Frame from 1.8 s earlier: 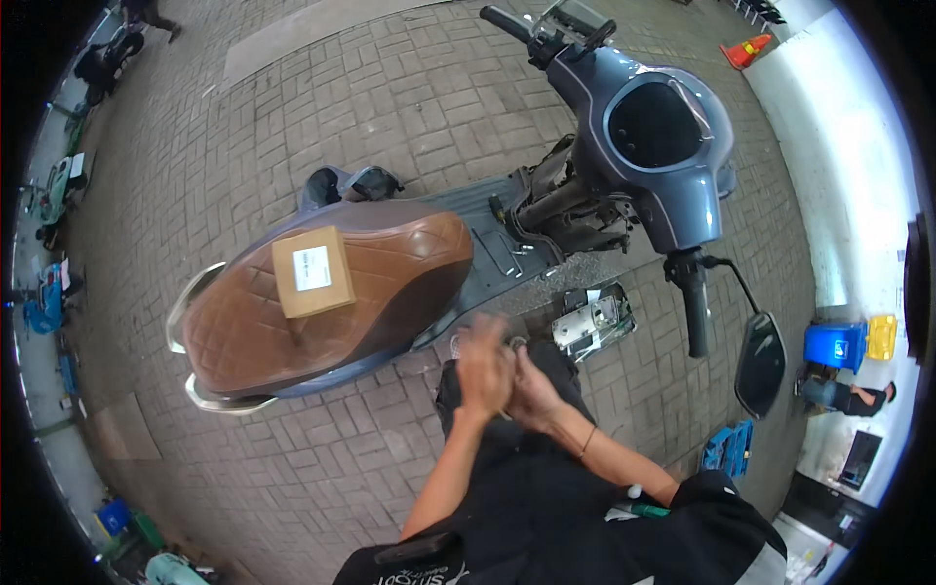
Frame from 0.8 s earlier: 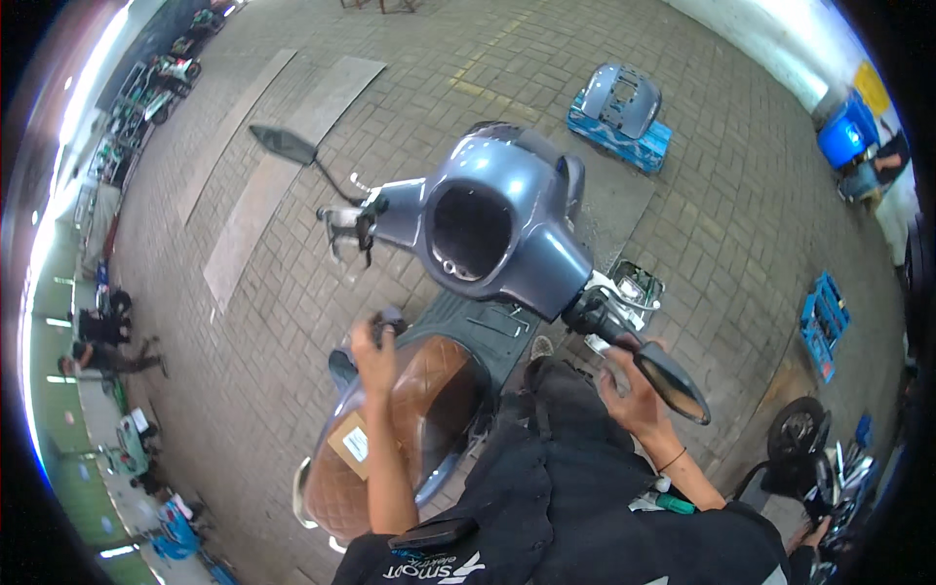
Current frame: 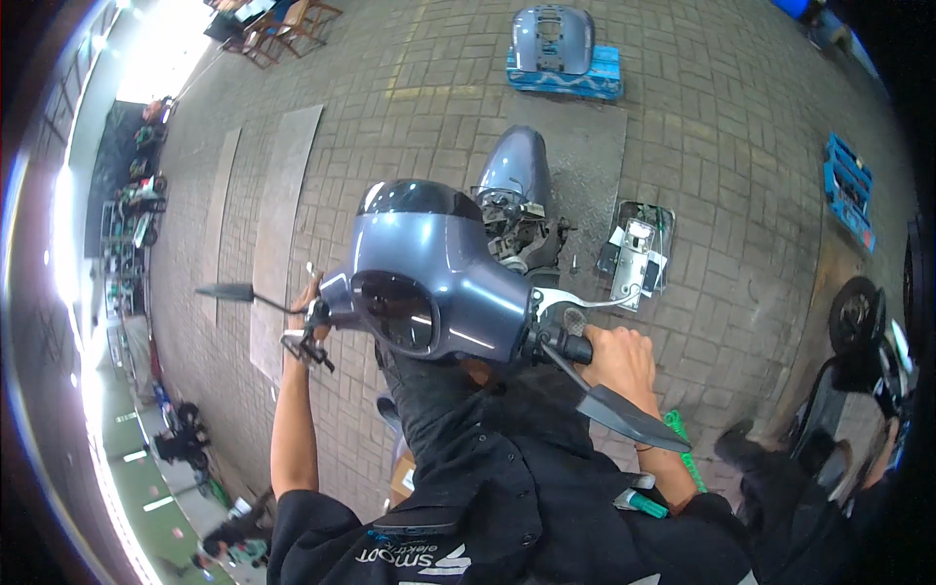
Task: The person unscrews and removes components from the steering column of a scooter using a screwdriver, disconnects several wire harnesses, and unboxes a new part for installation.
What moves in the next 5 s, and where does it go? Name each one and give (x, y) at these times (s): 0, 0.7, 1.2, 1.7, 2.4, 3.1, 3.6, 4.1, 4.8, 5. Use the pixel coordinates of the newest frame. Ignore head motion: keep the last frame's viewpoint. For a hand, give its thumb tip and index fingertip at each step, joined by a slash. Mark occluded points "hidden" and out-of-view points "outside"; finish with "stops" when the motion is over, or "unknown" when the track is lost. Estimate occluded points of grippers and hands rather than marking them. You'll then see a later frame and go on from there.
blue-grey scooter handlebar assembly with headlight and mirrors: (424, 285) (469, 267) (460, 268) (448, 269) (445, 271) (443, 284) (437, 292) (443, 305) (430, 336) (434, 335)
left hand: (322, 307)/(318, 274) (362, 285)/(353, 252) (360, 289)/(351, 254) (351, 304)/(345, 271) (357, 315)/(347, 284) (359, 321)/(349, 283) (358, 321)/(350, 288) (373, 318)/(362, 289) (363, 344)/(356, 336) (362, 349)/(359, 339)
right hand: (586, 366)/(594, 348) (628, 362)/(641, 333) (617, 361)/(624, 331) (624, 355)/(626, 335) (629, 357)/(620, 323) (641, 370)/(631, 339) (601, 395)/(602, 384) (583, 423)/(581, 413) (595, 414)/(587, 397) (602, 405)/(594, 392)

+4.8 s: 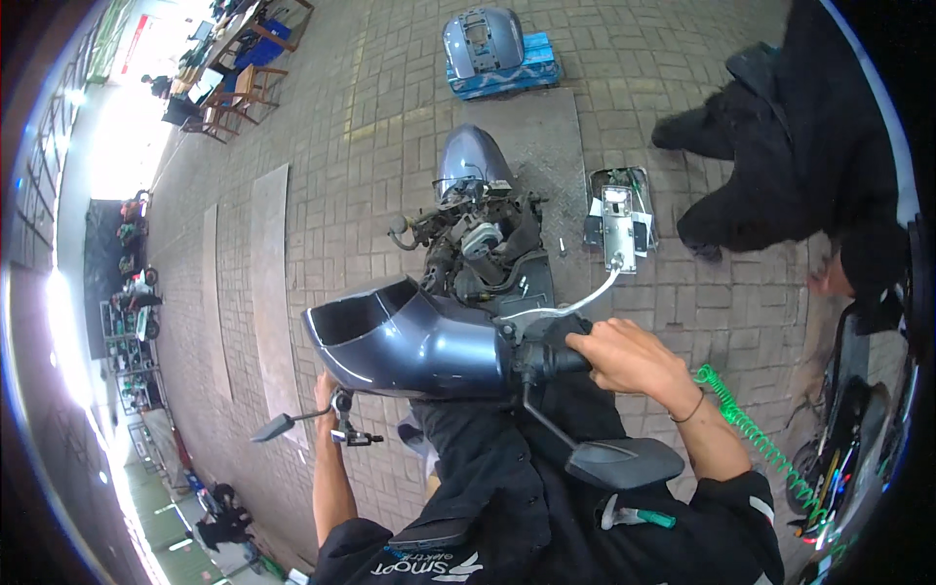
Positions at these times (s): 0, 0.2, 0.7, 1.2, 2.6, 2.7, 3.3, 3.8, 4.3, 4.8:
blue-grey scooter handlebar assembly with headlight and mirrors: (409, 347) (411, 344) (403, 330) (421, 357) (468, 357) (468, 360) (465, 356) (465, 369) stops
metal socket wrench: hidden hidden hidden hidden (582, 268) (582, 268) (582, 268) (582, 268) (583, 270) (546, 303)
left hand: (348, 377)/(339, 371) (348, 382)/(342, 373) (351, 368)/(336, 341) (365, 388)/(349, 381) (413, 357)/(420, 352) (410, 361)/(418, 355) (421, 397)/(416, 393) (579, 475)/(576, 472) (625, 494)/(624, 504) (630, 502)/(630, 505)
right hand: (602, 362)/(587, 347) (605, 345)/(590, 333) (599, 365)/(586, 338) (606, 374)/(599, 350) (587, 346)/(583, 336) (584, 348)/(582, 340) (620, 346)/(625, 336) (629, 314)/(625, 308) (576, 274)/(575, 273) (550, 305)/(548, 298)

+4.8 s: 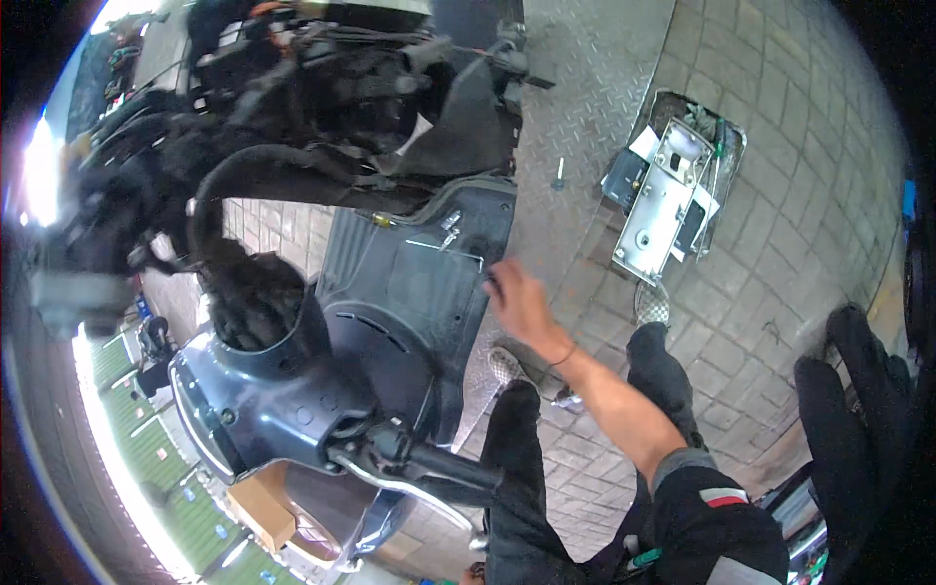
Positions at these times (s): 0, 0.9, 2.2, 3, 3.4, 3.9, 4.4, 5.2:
long screwdriver with green and black handle: (717, 164) hidden (757, 152) hidden hidden outside (135, 68) (151, 212)
left hand: (486, 556)/(488, 554) (627, 529)/(619, 522) (680, 535)/(670, 537) unknown
right hand: (496, 279)/(498, 264) (696, 399)/(702, 395) (763, 156)/(763, 126) unknown

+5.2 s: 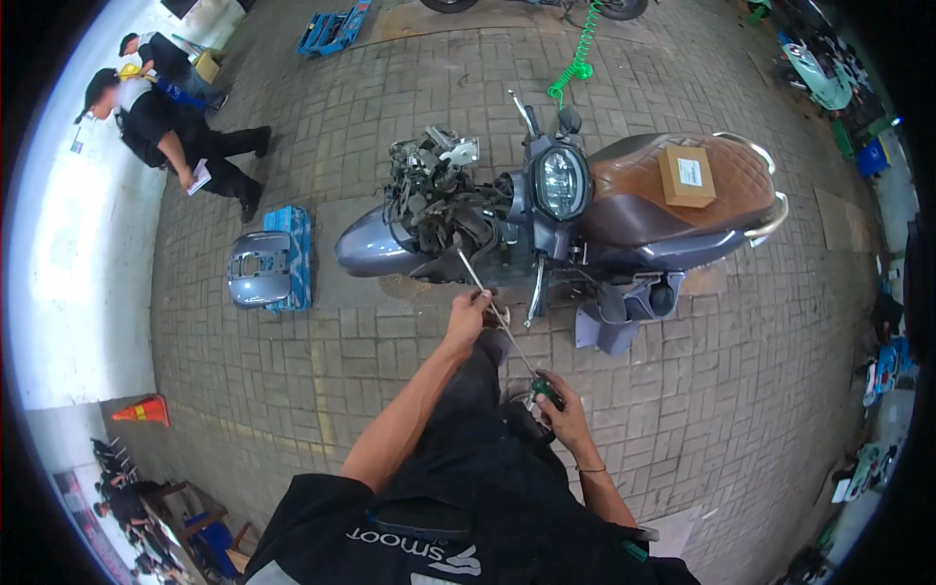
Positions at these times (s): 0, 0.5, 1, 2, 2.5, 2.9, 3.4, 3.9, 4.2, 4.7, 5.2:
long screwdriver with green and black handle: (510, 336) (504, 241) (494, 227) (500, 230) (504, 232) (505, 230) (501, 227) (504, 228) (499, 221) stops
left hand: (487, 289)/(493, 293) (477, 212)/(482, 218) (469, 197)/(473, 206) (473, 198)/(476, 204) (482, 202)/(485, 210) (482, 203)/(487, 209) (483, 206)/(488, 212) (482, 203)/(484, 210) (483, 200)/(489, 204) stops
right hand: (534, 396)/(538, 372) (544, 287)/(541, 276) (547, 262)/(535, 269) (556, 276)/(553, 276) (570, 274)/(565, 278) (565, 273)/(561, 275) (575, 263)/(569, 267) (568, 269)/(569, 269) (535, 248)/(534, 247) (529, 247)/(530, 242) (527, 246)/(526, 242)

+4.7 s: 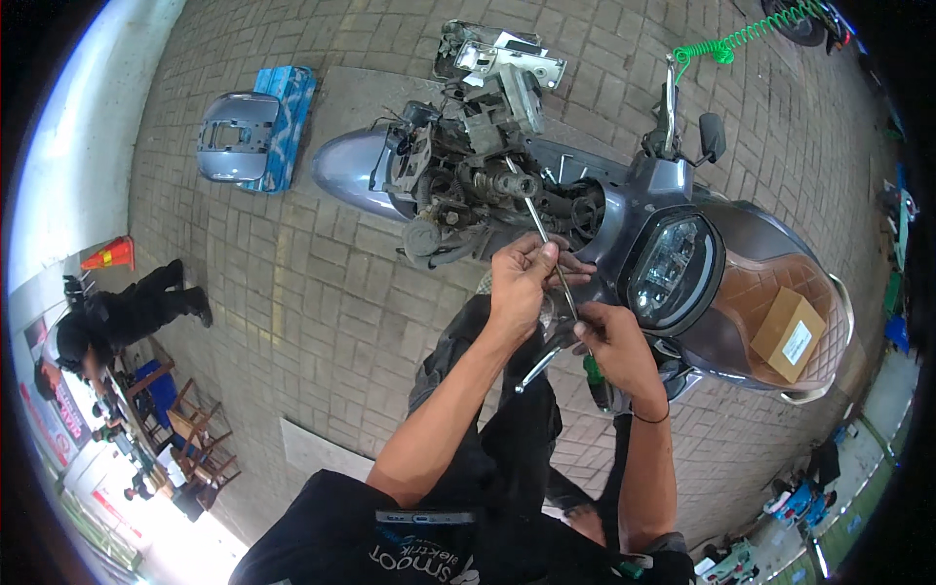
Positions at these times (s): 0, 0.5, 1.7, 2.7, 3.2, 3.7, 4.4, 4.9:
long screwdriver with green and black handle: (562, 279) (565, 281) (554, 284) (564, 330) (563, 335) (584, 305) (589, 278) (574, 268)
left hand: (557, 241)/(566, 247) (558, 237)/(563, 240) (548, 229)/(552, 228) (569, 300)/(572, 290) (560, 282)/(562, 281) (558, 243)/(562, 242) (543, 207)/(543, 207) (551, 214)/(555, 211)
right hand: (575, 333)/(580, 321) (573, 331)/(575, 321) (578, 196)/(576, 195) (626, 238)/(624, 241) (605, 395)/(588, 394) (645, 388)/(632, 372) (656, 357)/(631, 347) (619, 368)/(621, 361)

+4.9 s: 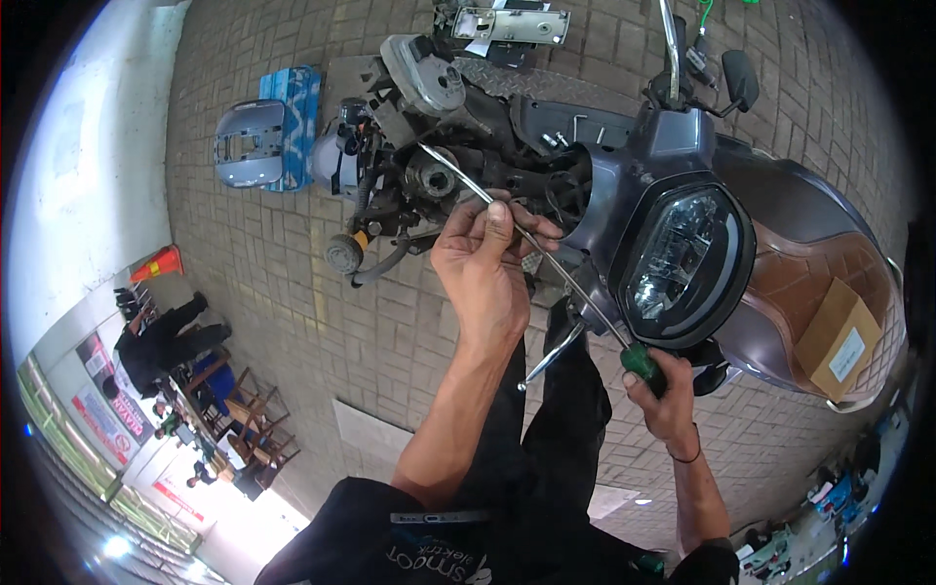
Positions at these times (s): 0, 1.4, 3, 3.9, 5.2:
long screwdriver with green and black handle: (553, 263) (530, 268) (512, 271) (517, 265) (556, 250)
left hand: (501, 203)/(511, 197) (407, 31)/(418, 37) (420, 28)/(441, 45) (424, 18)/(444, 41) (548, 227)/(555, 241)
right hand: (621, 379)/(629, 368) (644, 352)/(608, 379) (614, 369)/(607, 367) (598, 373)/(607, 351) (670, 343)/(630, 359)

